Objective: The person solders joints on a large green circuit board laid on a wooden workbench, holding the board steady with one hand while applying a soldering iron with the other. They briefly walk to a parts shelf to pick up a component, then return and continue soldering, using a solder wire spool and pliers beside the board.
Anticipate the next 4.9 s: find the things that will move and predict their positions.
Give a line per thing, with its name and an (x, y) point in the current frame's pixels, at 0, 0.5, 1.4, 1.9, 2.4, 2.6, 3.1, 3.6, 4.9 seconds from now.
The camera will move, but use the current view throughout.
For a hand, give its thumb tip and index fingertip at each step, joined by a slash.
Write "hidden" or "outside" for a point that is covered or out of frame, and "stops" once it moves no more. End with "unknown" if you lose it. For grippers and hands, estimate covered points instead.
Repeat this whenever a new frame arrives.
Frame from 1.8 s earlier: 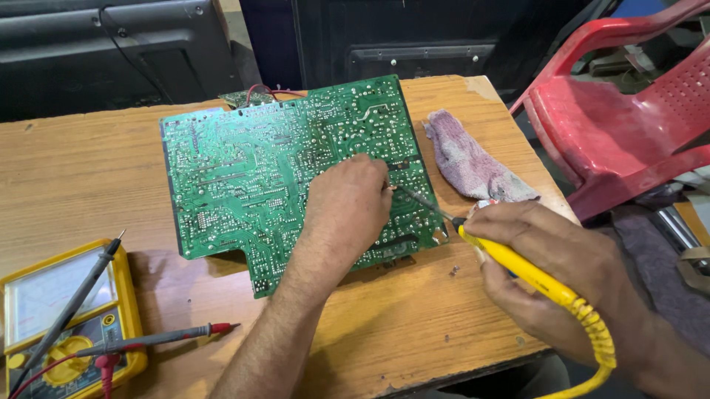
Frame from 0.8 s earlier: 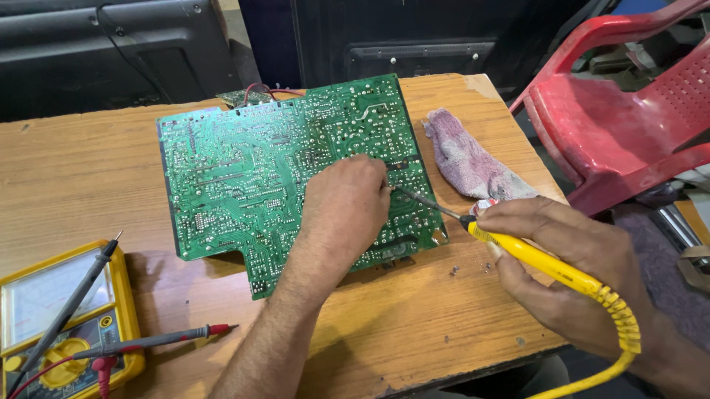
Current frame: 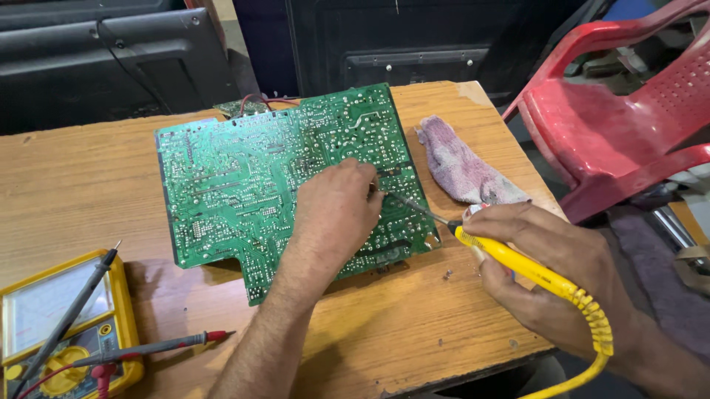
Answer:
left hand: (378, 193)/(367, 189) (380, 196)/(369, 188) outside/(74, 396) unknown

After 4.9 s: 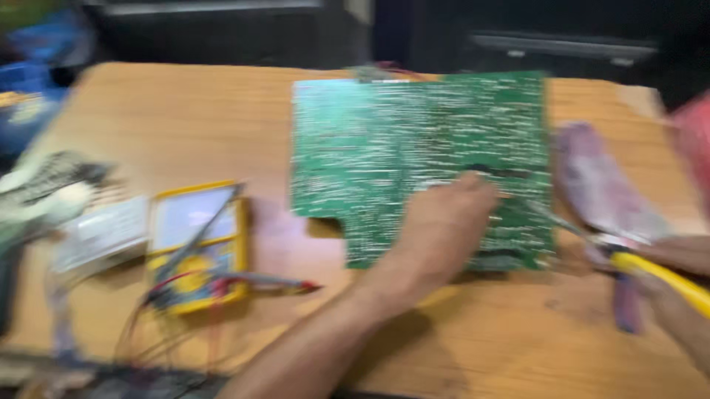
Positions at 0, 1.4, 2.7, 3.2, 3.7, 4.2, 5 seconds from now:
yellow soldering iron: hidden (680, 299) (681, 287) (689, 288) (680, 300) (690, 281) outside
left hand: (480, 208)/(491, 204) (494, 207)/(492, 198) (500, 209)/(495, 201) (502, 210)/(494, 206) (502, 213)/(497, 205) (501, 215)/(497, 206) (505, 203)/(498, 200)

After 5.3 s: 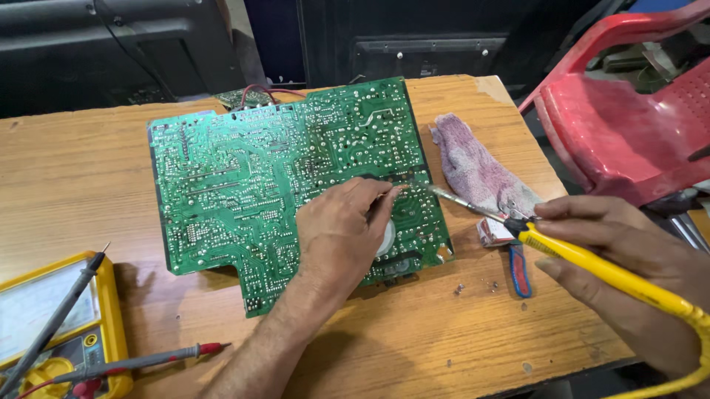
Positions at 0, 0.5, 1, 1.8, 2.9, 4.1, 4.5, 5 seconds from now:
yellow soldering iron: (574, 255) (572, 240) (569, 237) (574, 189) (583, 180) (578, 191) (581, 185) (571, 187)
white spool of copper solder wick: (380, 236) (378, 240) (377, 241) (375, 246) (374, 246) (374, 254) stops
left hand: (395, 193)/(387, 193) (393, 198)/(386, 200) (392, 198)/(386, 201) (391, 203)/(383, 206) (389, 204)/(386, 204) (390, 204)/(380, 214) stops
right hand: (553, 263)/(547, 227) (555, 244)/(542, 220) (547, 241)/(533, 220) (561, 203)/(535, 185) (568, 196)/(544, 179) (566, 206)/(538, 189) (565, 200)/(537, 183) (558, 200)/(533, 184)

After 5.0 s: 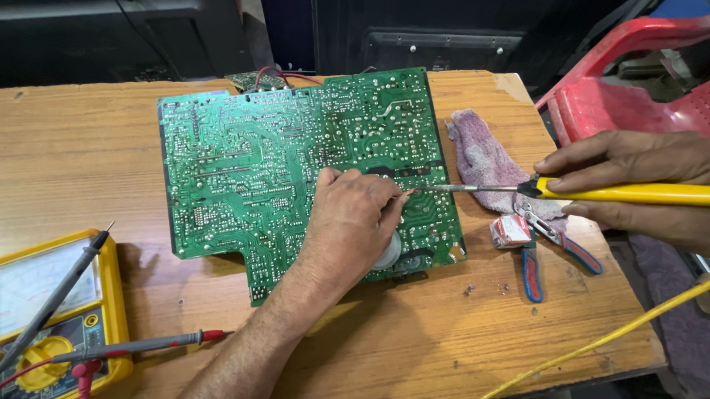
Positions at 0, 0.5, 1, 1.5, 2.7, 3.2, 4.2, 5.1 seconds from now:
yellow soldering iron: (593, 192) (594, 191) (595, 184) (591, 155) (593, 168) (592, 159) (638, 176) (590, 216)
left hand: (404, 199)/(393, 208) (403, 198)/(394, 205) (405, 199)/(393, 205) (402, 203)/(394, 205) (401, 201)/(394, 203) (399, 206)/(394, 207) (404, 196)/(400, 195) (402, 197)/(396, 198)
right hand: (578, 205)/(554, 186) (580, 203)/(555, 186) (580, 198)/(553, 181) (581, 175)/(551, 165) (577, 184)/(548, 164) (580, 178)/(548, 165) (623, 187)/(600, 161) (574, 229)/(551, 201)

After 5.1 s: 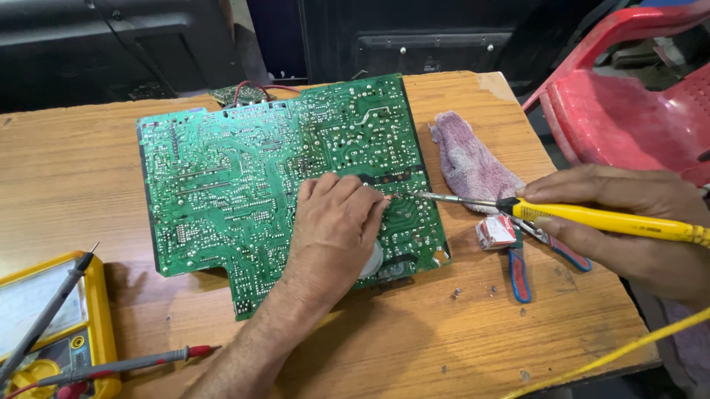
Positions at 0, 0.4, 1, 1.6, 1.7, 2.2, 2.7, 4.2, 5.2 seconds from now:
yellow soldering iron: (571, 214) (570, 213) (563, 224) (572, 225) (580, 225) (571, 256) (556, 260) (556, 267) (566, 224)
left hand: (384, 204)/(378, 204) (384, 207)/(375, 210) (391, 214)/(387, 210) (388, 192)/(380, 193) (391, 189)/(383, 189) (395, 205)/(389, 204) (397, 205)/(389, 209) (398, 213)/(389, 210) (380, 230)/(386, 216)
right hand: (556, 228)/(533, 200) (557, 225)/(533, 200) (540, 237)/(518, 210) (552, 240)/(528, 204) (563, 236)/(541, 204) (554, 263)/(542, 231) (541, 269)/(522, 234) (540, 279)/(521, 240) (546, 241)/(524, 208)

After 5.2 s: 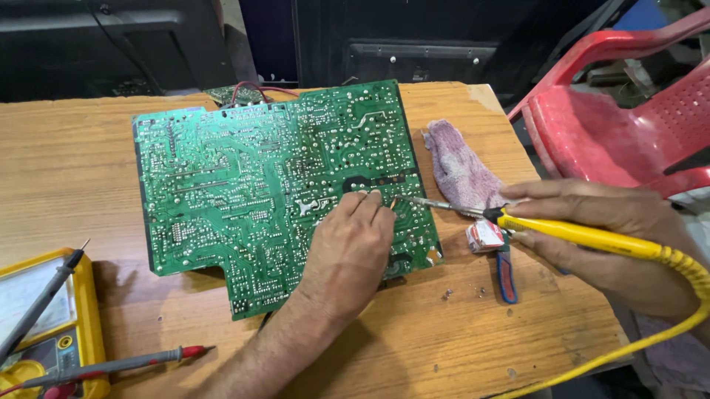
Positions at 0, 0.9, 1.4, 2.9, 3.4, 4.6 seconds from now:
yellow soldering iron: (552, 228) (542, 243) (543, 241) (541, 260) (552, 241) (545, 248)
left hand: (375, 232)/(381, 218) (390, 222)/(382, 220) (378, 228)/(382, 219) (394, 220)/(382, 217) (393, 222)/(385, 215) (371, 232)/(383, 208)
right hand: (534, 244)/(514, 212) (524, 259)/(501, 226) (525, 254)/(509, 215) (529, 272)/(505, 236) (533, 251)/(514, 226) (530, 254)/(510, 228)

